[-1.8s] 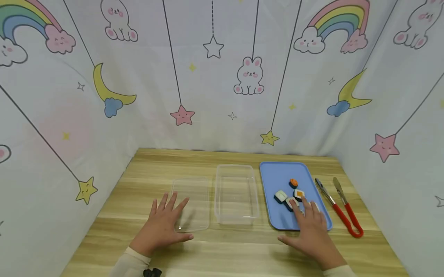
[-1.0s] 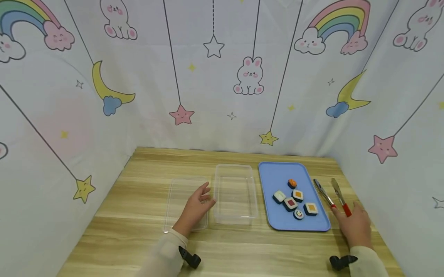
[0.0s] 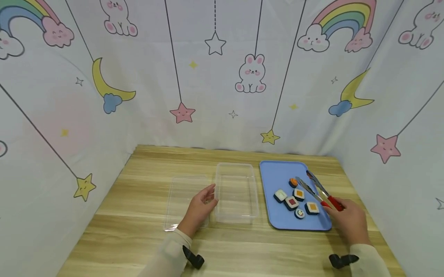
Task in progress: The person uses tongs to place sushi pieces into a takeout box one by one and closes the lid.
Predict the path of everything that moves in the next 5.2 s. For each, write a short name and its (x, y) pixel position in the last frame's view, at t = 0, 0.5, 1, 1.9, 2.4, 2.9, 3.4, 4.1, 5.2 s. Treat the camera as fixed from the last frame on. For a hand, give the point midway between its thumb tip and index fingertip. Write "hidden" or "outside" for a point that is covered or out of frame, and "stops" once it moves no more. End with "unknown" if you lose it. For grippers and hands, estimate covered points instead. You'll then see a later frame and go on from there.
red-handled metal tongs: (325, 199) (317, 196) (317, 196) (300, 179) (268, 176) (249, 181) (247, 181) (278, 177) (328, 208)
orange roe-topped sushi: (293, 182) (294, 182) (293, 182) (273, 164) (240, 166) (224, 178) stops
right hand: (323, 201) (316, 201) (316, 201) (298, 183) (266, 179) (247, 185) (246, 184) (275, 180) (327, 211)

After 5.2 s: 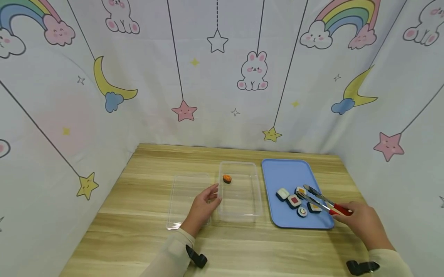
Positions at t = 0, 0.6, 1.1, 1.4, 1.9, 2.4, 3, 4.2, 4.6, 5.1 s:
red-handled metal tongs: (330, 207) (329, 199) (307, 180) (288, 175) (266, 178) (260, 179) (264, 177) (311, 202) (311, 201) (312, 191)
square sushi with orange center: (301, 192) (299, 182) (275, 166) (256, 164) (238, 174) (236, 178) stops
square sushi with pale center: (282, 194) (282, 194) (282, 194) (282, 194) (282, 194) (282, 194) (282, 194) (282, 194) (282, 192) (281, 179)
right hand: (330, 210) (327, 203) (305, 183) (286, 178) (263, 181) (259, 182) (263, 181) (310, 204) (309, 203) (309, 194)

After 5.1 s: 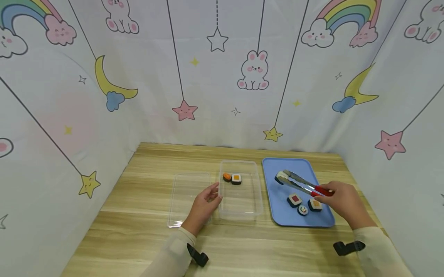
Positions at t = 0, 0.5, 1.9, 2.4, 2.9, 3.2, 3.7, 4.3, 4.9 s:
red-handled metal tongs: (312, 189) (290, 176) (258, 180) (307, 185) (328, 213) (326, 212) (324, 202) (282, 188) (255, 196)
square sushi with pale center: (282, 178) (259, 166) (227, 187) stops
square sushi with red center: (294, 200) (294, 200) (294, 200) (294, 200) (294, 200) (294, 199) (293, 188) (250, 181) (227, 199)
right hand: (310, 193) (289, 179) (257, 182) (304, 188) (324, 214) (323, 215) (322, 205) (282, 191) (253, 197)

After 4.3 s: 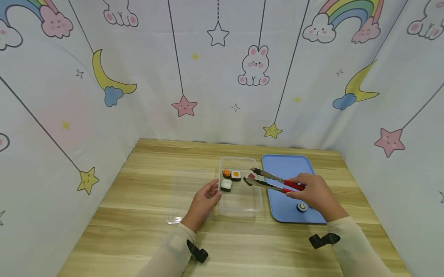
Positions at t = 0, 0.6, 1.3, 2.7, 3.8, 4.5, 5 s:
red-handled metal tongs: (282, 185) (254, 193) (259, 188) (333, 223) (279, 184) (260, 181) (276, 176)
square sushi with red center: (250, 178) (227, 196) stops
small round sushi roll: (302, 206) hidden hidden (302, 206) (248, 177) (236, 185) (236, 188)
right hand: (282, 188) (253, 194) (258, 191) (332, 227) (278, 186) (260, 183) (274, 180)

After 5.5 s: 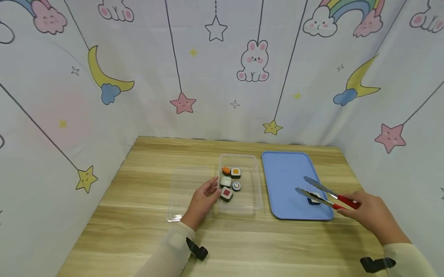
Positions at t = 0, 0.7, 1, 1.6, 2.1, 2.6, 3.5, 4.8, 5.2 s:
red-handled metal tongs: (335, 201) (346, 215) (337, 204) (297, 186) (267, 186) (263, 185) (342, 190) (343, 196) (343, 196)
square sushi with orange center: (314, 199) (314, 198) (305, 187) (264, 175) (238, 189) (238, 196) (242, 195) stops
left hand: (216, 182) (216, 183) (216, 183) (216, 183) (216, 183) (216, 183) (219, 182) (176, 182) (175, 183)
right hand: (332, 202) (344, 218) (335, 207) (296, 188) (266, 189) (263, 188) (336, 191) (218, 179) (199, 181)

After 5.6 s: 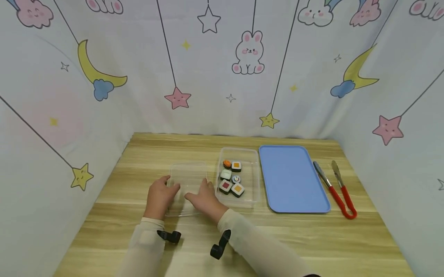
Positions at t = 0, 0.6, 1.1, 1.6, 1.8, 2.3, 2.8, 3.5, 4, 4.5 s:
clear plastic lid: (188, 189) (186, 188) (191, 175) (208, 157) (213, 154) (219, 151) (227, 148) (230, 141) (231, 148) (235, 159)
left hand: (171, 179) (171, 178) (174, 164) (190, 148) (193, 145) (197, 143) (203, 142) (201, 142) (203, 146) (210, 157)
right hand: (193, 184) (193, 179) (204, 164) (226, 152) (230, 150) (238, 146) (243, 144) (251, 142) (251, 148) (251, 159)

